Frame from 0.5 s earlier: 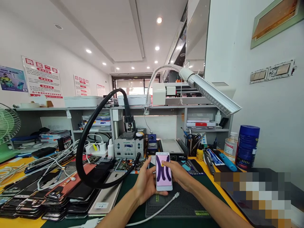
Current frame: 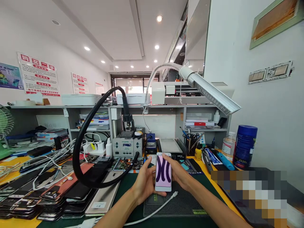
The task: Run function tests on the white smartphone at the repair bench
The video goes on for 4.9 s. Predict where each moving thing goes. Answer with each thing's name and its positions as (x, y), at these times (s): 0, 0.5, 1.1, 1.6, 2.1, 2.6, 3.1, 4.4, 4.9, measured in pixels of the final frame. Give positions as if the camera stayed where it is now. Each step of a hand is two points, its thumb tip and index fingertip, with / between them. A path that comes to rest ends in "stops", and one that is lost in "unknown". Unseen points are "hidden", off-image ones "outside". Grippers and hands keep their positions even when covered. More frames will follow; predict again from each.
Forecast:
white smartphone: (163, 172) (162, 171) (162, 170) (161, 168) (156, 165) (159, 168) (162, 169) (157, 165) (158, 166)
left hand: (152, 158)/(167, 167) (150, 156)/(165, 166) (150, 156)/(164, 165) (148, 155)/(163, 163) (145, 153)/(158, 161) (148, 155)/(162, 161) (151, 157)/(164, 163) (146, 154)/(160, 160) (147, 155)/(160, 160)
right hand: (164, 154)/(159, 166) (166, 152)/(157, 162) (154, 165)/(157, 163) (157, 163)/(161, 160) (163, 159)/(169, 156) (159, 159)/(167, 153) (157, 159)/(167, 152) (153, 169)/(164, 153) (154, 169)/(165, 153)

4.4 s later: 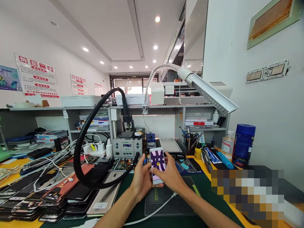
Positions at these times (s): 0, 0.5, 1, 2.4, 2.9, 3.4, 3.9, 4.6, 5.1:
left hand: (146, 155)/(161, 160) (147, 155)/(160, 159) (144, 153)/(157, 158) (145, 153)/(158, 158) (144, 153)/(157, 157) (143, 153)/(157, 158) (148, 155)/(161, 160) (152, 157)/(165, 162) (149, 155)/(161, 159)
right hand: (154, 169)/(164, 152) (155, 169)/(165, 153) (163, 164)/(169, 150) (154, 173)/(161, 155) (158, 171)/(163, 154) (168, 167)/(167, 152) (161, 158)/(163, 152) (162, 154)/(165, 158) (168, 154)/(165, 158)

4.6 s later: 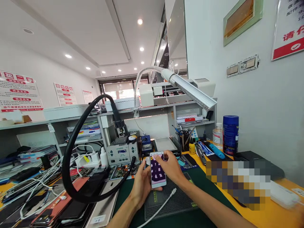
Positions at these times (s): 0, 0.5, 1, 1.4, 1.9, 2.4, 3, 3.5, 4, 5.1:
white smartphone: (158, 169) (155, 168) (152, 165) (150, 165) (153, 168) stops
left hand: (147, 160)/(160, 162) (144, 158)/(157, 160) (140, 157)/(154, 159) (138, 156)/(152, 159) (140, 157)/(156, 163) stops
right hand: (156, 155)/(160, 158) (163, 154)/(160, 158) (161, 156)/(158, 159) (159, 166)/(152, 156) (161, 178)/(150, 162) (161, 182)/(152, 164) (157, 181)/(153, 163) (161, 180)/(153, 163) (160, 182)/(153, 164) (163, 181)/(150, 164)

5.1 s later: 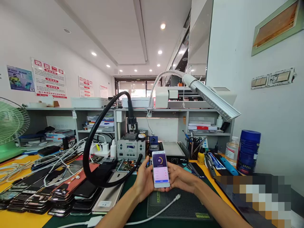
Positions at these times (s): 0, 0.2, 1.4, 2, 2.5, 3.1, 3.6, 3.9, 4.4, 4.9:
left hand: (150, 156)/(163, 163) (150, 155)/(163, 163) (151, 157)/(165, 167) (153, 159)/(164, 167) (155, 164)/(161, 168) (155, 164)/(160, 168) (157, 164)/(163, 170) (157, 161)/(166, 170) (154, 159)/(166, 169) (153, 159)/(166, 169)
right hand: (169, 183)/(157, 164) (169, 183)/(158, 164) (163, 183)/(156, 166) (163, 184)/(157, 166) (162, 186)/(155, 169) (162, 186)/(155, 168) (162, 185)/(156, 169) (163, 184)/(158, 168) (165, 183)/(157, 168) (165, 183)/(157, 168)

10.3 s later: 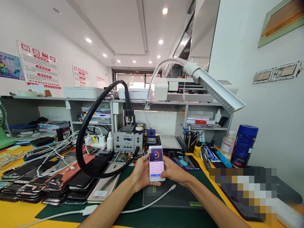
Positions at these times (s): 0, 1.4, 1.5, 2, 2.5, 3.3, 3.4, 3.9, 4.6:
left hand: (152, 152)/(163, 162) (152, 152)/(164, 162) (152, 152)/(164, 162) (152, 152)/(163, 162) (152, 152)/(164, 162) (153, 152)/(163, 162) (153, 152)/(164, 161) (148, 150)/(160, 157) (152, 160)/(161, 159)
right hand: (162, 178)/(154, 160) (162, 178)/(154, 160) (161, 179)/(154, 159) (159, 178)/(154, 159) (159, 178)/(154, 159) (163, 174)/(154, 158) (165, 170)/(154, 158) (168, 160)/(162, 156) (174, 151)/(175, 157)

